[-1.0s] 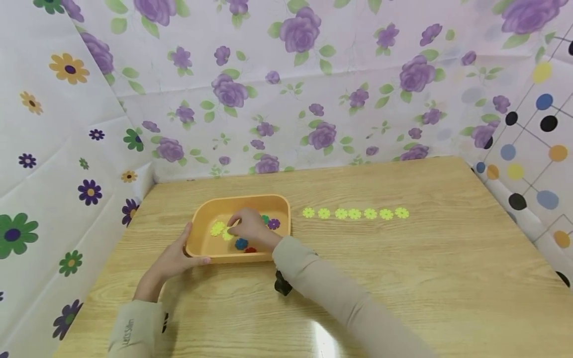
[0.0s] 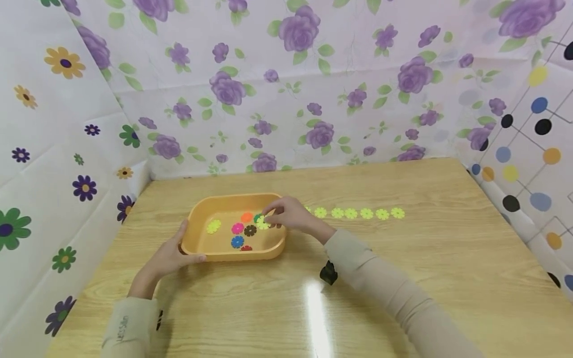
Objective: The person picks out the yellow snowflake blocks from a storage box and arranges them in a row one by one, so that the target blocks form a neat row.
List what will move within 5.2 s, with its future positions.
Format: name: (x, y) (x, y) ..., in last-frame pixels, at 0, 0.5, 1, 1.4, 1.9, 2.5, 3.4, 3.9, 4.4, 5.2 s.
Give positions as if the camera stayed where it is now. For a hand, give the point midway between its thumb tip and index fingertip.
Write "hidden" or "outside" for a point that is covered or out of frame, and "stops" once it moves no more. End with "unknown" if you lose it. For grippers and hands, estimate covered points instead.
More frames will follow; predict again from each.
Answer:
yellow snowflake block: (263, 223) (293, 215) (327, 211) (349, 210) (377, 203) (410, 194) (413, 211) stops
right hand: (261, 217) (289, 210) (322, 206) (344, 205) (372, 198) (406, 189) (408, 207) (391, 199) (354, 197) (303, 204)

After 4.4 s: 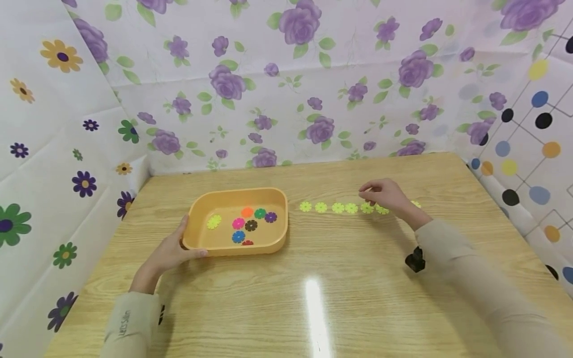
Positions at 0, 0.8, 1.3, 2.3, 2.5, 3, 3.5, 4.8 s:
yellow snowflake block: (215, 220) (215, 220) (215, 220) (215, 220) (214, 220) (213, 220) (216, 230) (223, 229)
right hand: (354, 192) (303, 199) (267, 207) (204, 215) (203, 216) (208, 221) (213, 232) (219, 229)

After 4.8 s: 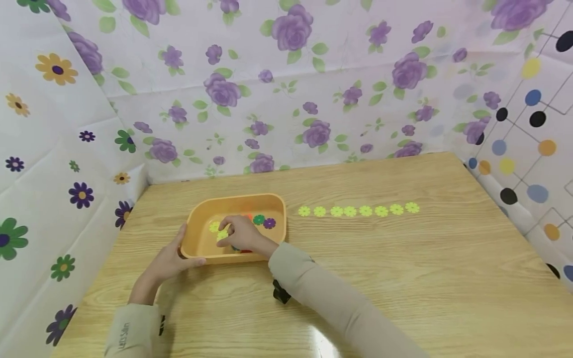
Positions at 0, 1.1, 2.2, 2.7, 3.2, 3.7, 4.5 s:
yellow snowflake block: (222, 236) (267, 228) (337, 209) (369, 214) (408, 201) (431, 197) (435, 202)
right hand: (217, 236) (259, 228) (328, 209) (361, 214) (396, 200) (420, 195) (424, 201)

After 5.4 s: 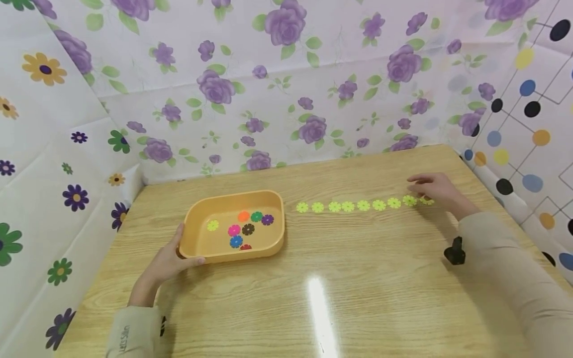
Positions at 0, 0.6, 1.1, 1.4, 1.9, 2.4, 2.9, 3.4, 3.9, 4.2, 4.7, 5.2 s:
yellow snowflake block: (212, 226) (212, 226) (212, 226) (212, 226) (212, 226) (212, 226) (212, 226) (212, 226) (213, 226) (208, 231) (207, 241) (210, 243)
right hand: (401, 183) (349, 185) (313, 183) (294, 185) (268, 194) (242, 206) (218, 216) (210, 221) (213, 226) (211, 231) (208, 239) (211, 242)

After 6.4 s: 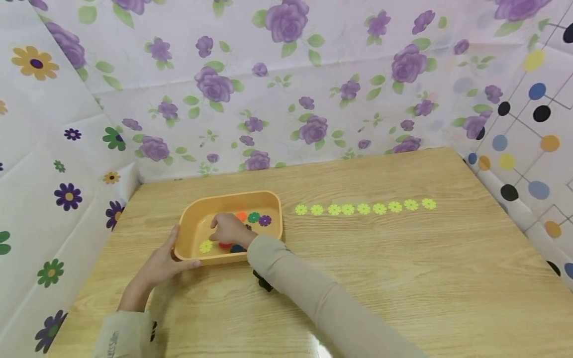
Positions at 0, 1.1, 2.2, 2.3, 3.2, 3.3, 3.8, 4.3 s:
yellow snowflake block: (206, 247) (207, 244) (213, 231) (216, 230) (247, 217) (252, 216) (281, 212) (313, 211)
right hand: (208, 233) (207, 244) (213, 227) (215, 226) (246, 212) (250, 211) (278, 207) (310, 207)

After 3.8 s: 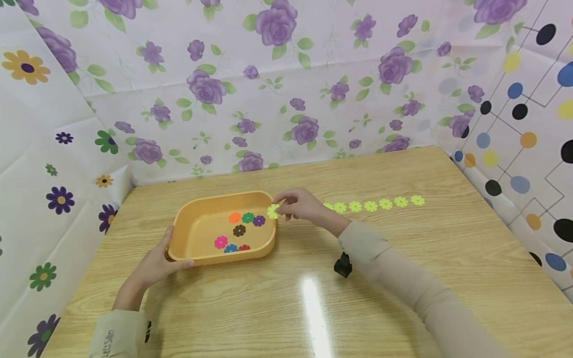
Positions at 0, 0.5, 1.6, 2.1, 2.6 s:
yellow snowflake block: (274, 211) (306, 210) (372, 195) (404, 187) (433, 187)
right hand: (271, 207) (302, 205) (368, 191) (399, 183) (427, 183)

